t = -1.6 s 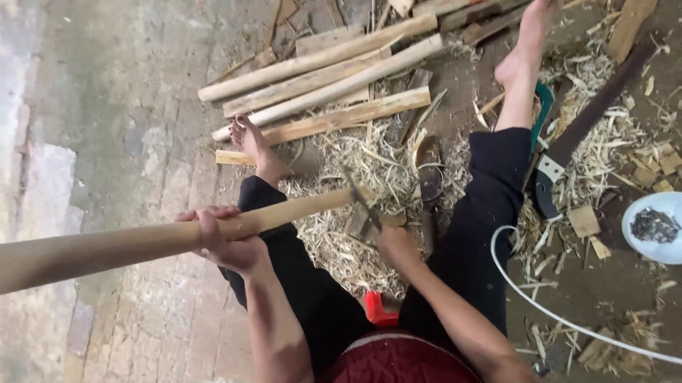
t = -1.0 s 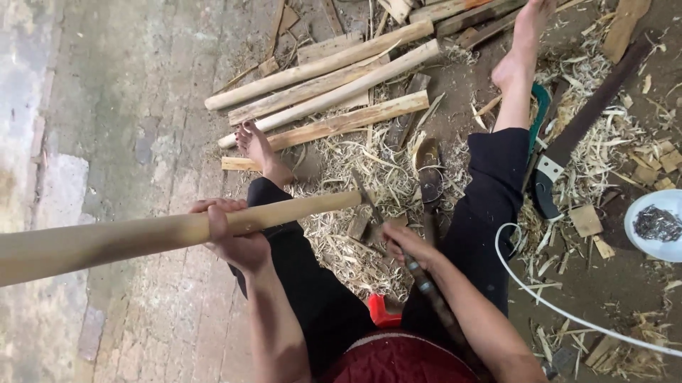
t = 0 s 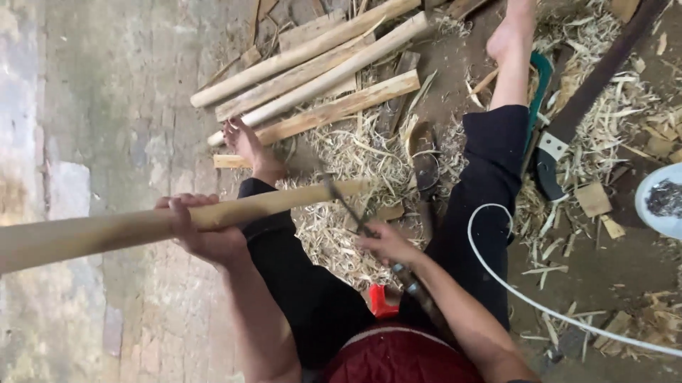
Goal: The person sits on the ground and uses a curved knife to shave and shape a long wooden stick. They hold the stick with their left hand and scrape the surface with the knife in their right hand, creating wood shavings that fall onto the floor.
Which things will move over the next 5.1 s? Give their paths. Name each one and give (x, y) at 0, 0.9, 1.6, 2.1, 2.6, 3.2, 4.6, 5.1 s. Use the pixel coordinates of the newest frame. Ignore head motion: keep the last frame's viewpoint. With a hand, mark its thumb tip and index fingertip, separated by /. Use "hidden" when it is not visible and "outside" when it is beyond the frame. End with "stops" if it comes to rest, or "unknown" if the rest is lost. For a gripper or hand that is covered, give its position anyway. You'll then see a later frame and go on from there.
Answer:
long shaved wooden stick: (188, 219) (185, 220) (180, 223) (182, 234) (189, 233) (187, 231) (171, 243) (179, 233)
curved knife with long dark handle: (376, 239) (382, 233) (388, 232) (390, 233) (372, 242) (380, 238) (386, 231) (360, 250)
left hand: (171, 202)/(169, 204) (163, 204)/(166, 207) (160, 207)/(163, 210) (151, 220)/(164, 219) (148, 227)/(161, 220) (149, 221)/(161, 217) (150, 238)/(163, 226) (156, 229)/(169, 220)
right hand: (358, 242)/(365, 241) (366, 237)/(369, 231) (371, 234)/(376, 227) (374, 235)/(380, 230) (357, 247)/(358, 239) (364, 240)/(368, 233) (371, 235)/(378, 232) (345, 254)/(349, 248)

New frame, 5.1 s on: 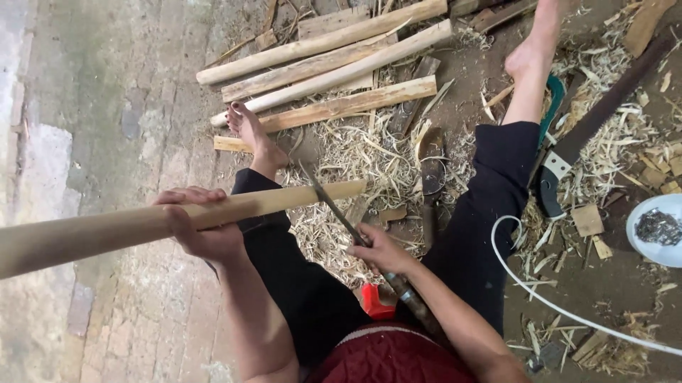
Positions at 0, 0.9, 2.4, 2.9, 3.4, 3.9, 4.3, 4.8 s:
long shaved wooden stick: (188, 216) (188, 207) (188, 207) (191, 205) (200, 206) (215, 213) (210, 215) (206, 203)
curved knife with long dark handle: (364, 245) (359, 243) (376, 229) (379, 233) (380, 243) (368, 247) (376, 239) (368, 241)
left hand: (164, 211)/(176, 201) (152, 205)/(165, 193) (153, 199)/(165, 193) (150, 196)/(165, 189) (155, 200)/(170, 191) (173, 217)/(183, 199) (174, 217)/(180, 199) (168, 195)/(176, 184)
right hand: (348, 248)/(353, 242) (347, 251)/(346, 234) (361, 234)/(365, 229) (360, 239)/(365, 232) (367, 246)/(371, 242) (355, 249)/(360, 246) (363, 238)/(364, 239) (354, 248)/(359, 242)

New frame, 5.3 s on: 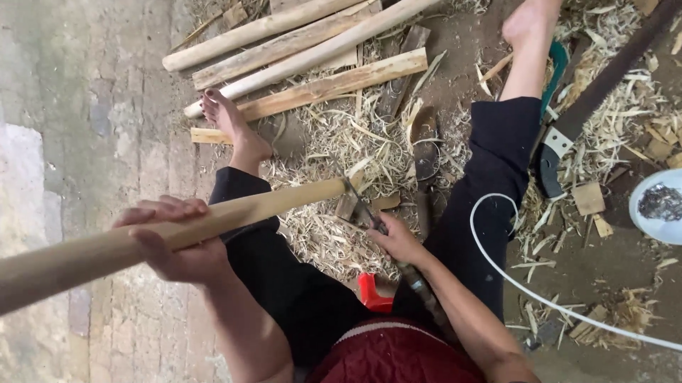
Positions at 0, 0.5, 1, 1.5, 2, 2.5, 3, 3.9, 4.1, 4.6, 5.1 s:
long shaved wooden stick: (179, 233) (186, 223) (182, 199) (189, 200) (180, 205) (180, 209) (175, 218) (172, 215) (173, 217) (168, 224) (175, 225)
curved knife with long dark handle: (384, 230) (373, 232) (375, 231) (375, 233) (383, 231) (369, 237) (380, 226) (375, 229) (378, 226) (379, 228) (360, 244)
left hand: (140, 236)/(146, 213) (148, 220)/(135, 205) (131, 185)/(132, 175) (126, 192)/(133, 178) (130, 193)/(133, 185) (113, 215)/(105, 187) (124, 224)/(112, 199) (121, 215)/(114, 194) (117, 222)/(111, 196) (114, 232)/(115, 204) (131, 227)/(141, 210)
right hand: (369, 234)/(374, 233) (360, 232)/(353, 222) (360, 232)/(361, 231) (360, 231)/(364, 233) (369, 230)/(368, 230) (356, 239)/(359, 239) (367, 223)/(367, 223) (363, 228)/(365, 230) (366, 226)/(360, 209) (369, 229)/(368, 230) (349, 245)/(346, 237)

